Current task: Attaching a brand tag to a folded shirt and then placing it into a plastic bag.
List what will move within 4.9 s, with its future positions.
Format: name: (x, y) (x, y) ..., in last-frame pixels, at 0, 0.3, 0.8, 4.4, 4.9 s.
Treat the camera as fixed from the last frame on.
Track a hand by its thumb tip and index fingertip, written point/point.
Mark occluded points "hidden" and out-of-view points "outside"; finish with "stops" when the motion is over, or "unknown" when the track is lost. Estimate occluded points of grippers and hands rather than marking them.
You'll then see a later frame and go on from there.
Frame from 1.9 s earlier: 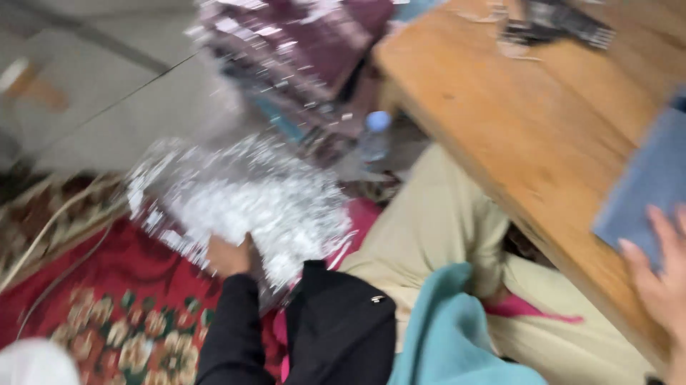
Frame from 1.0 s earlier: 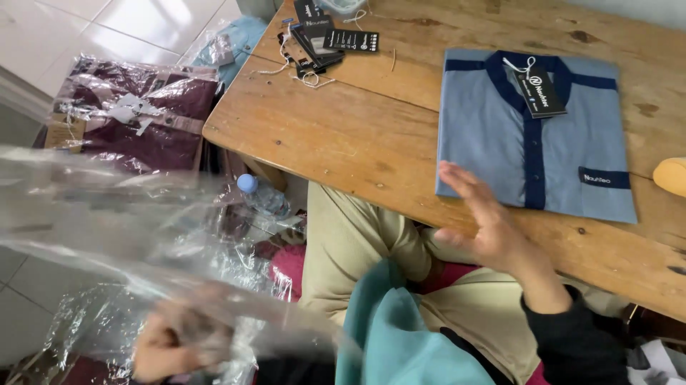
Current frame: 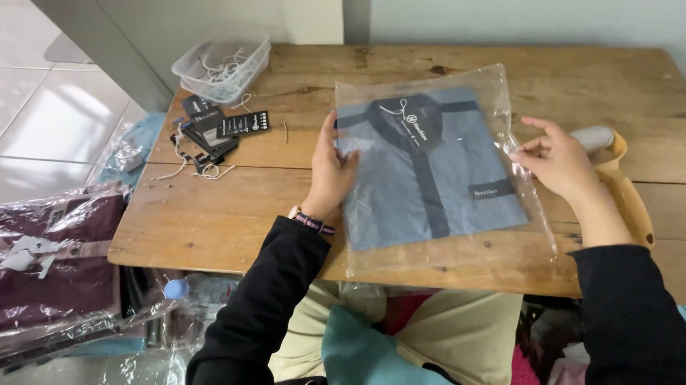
clear plastic bag: (439, 176) (428, 177) (418, 172) (430, 178) (430, 178)
clear plastic bag: hidden hidden hidden outside (169, 279)
left hand: (355, 153)/(334, 114) (384, 212)/(366, 158) (367, 209)/(334, 134) outside (23, 253)/(120, 173)
right hand: (512, 155)/(520, 122) (484, 148)/(496, 111) (460, 183)/(469, 151) unknown

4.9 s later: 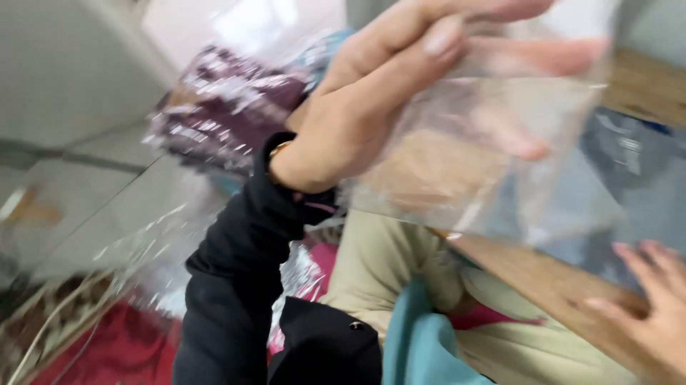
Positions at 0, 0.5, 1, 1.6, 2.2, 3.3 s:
clear plastic bag: (616, 203) (616, 203) (616, 203) (621, 209) (603, 197) (602, 204)
clear plastic bag: (482, 128) (668, 219) (585, 250) (516, 264) (484, 251) (526, 243)
left hand: (443, 41)/(504, 21) (596, 102)/(609, 102) (563, 175)/(546, 108) (446, 244)/(462, 181) (418, 228)/(428, 174) (469, 218)/(468, 168)
right hand: (564, 298)/(579, 252) (551, 354)/(585, 289) outside (624, 272)/(665, 241) (643, 268)/(651, 247) (616, 292)/(645, 250)

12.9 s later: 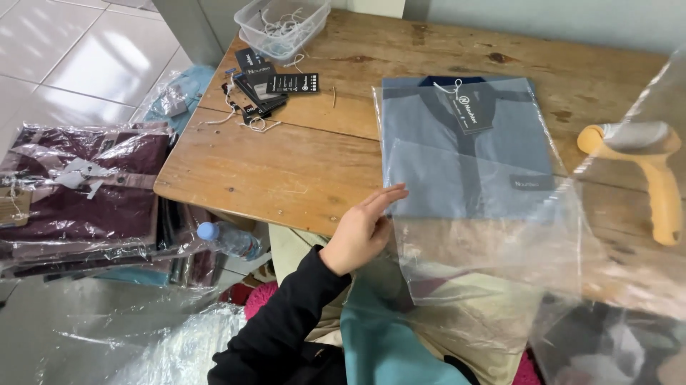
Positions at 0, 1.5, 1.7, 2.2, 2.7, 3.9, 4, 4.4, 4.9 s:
folded blue shirt with tag: (467, 148) (467, 148) (467, 148) (467, 148) (467, 148) (459, 168) (457, 168) (450, 159) outside
clear plastic bag: (472, 187) (484, 188) (484, 188) (481, 180) (462, 164) (429, 144) (423, 146) (418, 136) (438, 146)
clear plastic bag: (616, 214) (278, 302) (255, 313) (156, 266) stops
left hand: (381, 222)/(407, 194) (177, 337)/(254, 302) (208, 357)/(207, 326) unknown
right hand: (621, 248)/(629, 212) (384, 313)/(367, 314) (341, 329)/(325, 337) (413, 237)/(420, 198) (452, 214)/(475, 176) (519, 113)/(539, 95) (498, 106)/(531, 95) (480, 94)/(494, 99) (568, 35)/outside

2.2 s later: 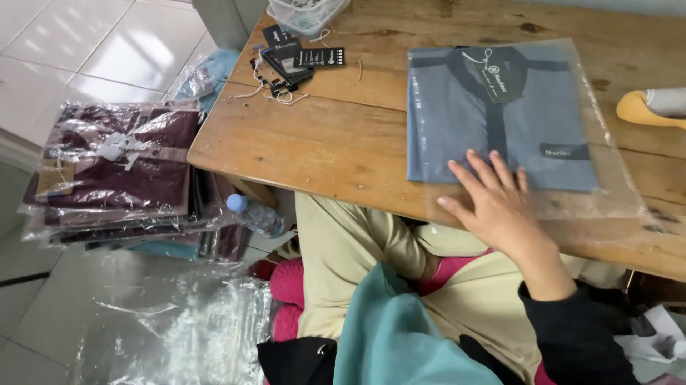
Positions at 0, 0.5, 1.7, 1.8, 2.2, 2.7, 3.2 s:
folded blue shirt with tag: (496, 118) (496, 118) (485, 143) (484, 143) (477, 132) outside (480, 146)
clear plastic bag: (514, 139) (493, 128) (457, 111) (452, 114) (447, 103) (467, 112) (462, 114)
right hand: (442, 202)/(449, 164) (483, 178)/(506, 141) (551, 81)/(573, 62) (529, 74)/(563, 64) (510, 62)/(524, 67) outside (602, 204)/(592, 195)

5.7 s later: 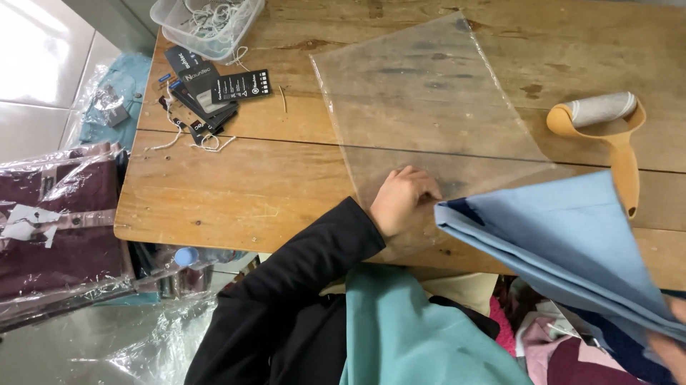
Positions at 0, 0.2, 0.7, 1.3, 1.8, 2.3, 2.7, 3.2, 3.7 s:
folded blue shirt with tag: hidden (518, 246) (509, 248) (485, 218) (512, 180) (497, 114) (435, 135) (455, 139) (450, 128)
clear plastic bag: (423, 128) (424, 121) (409, 110) (451, 90) (516, 73) (485, 88) (444, 96) (446, 94) (444, 100)
left hand: (436, 202)/(437, 204) (443, 194)/(434, 192) (445, 186)/(439, 188) (528, 209)/(517, 208) (451, 180)/(471, 163) (463, 210)/(490, 208) (427, 193)/(435, 186) stops

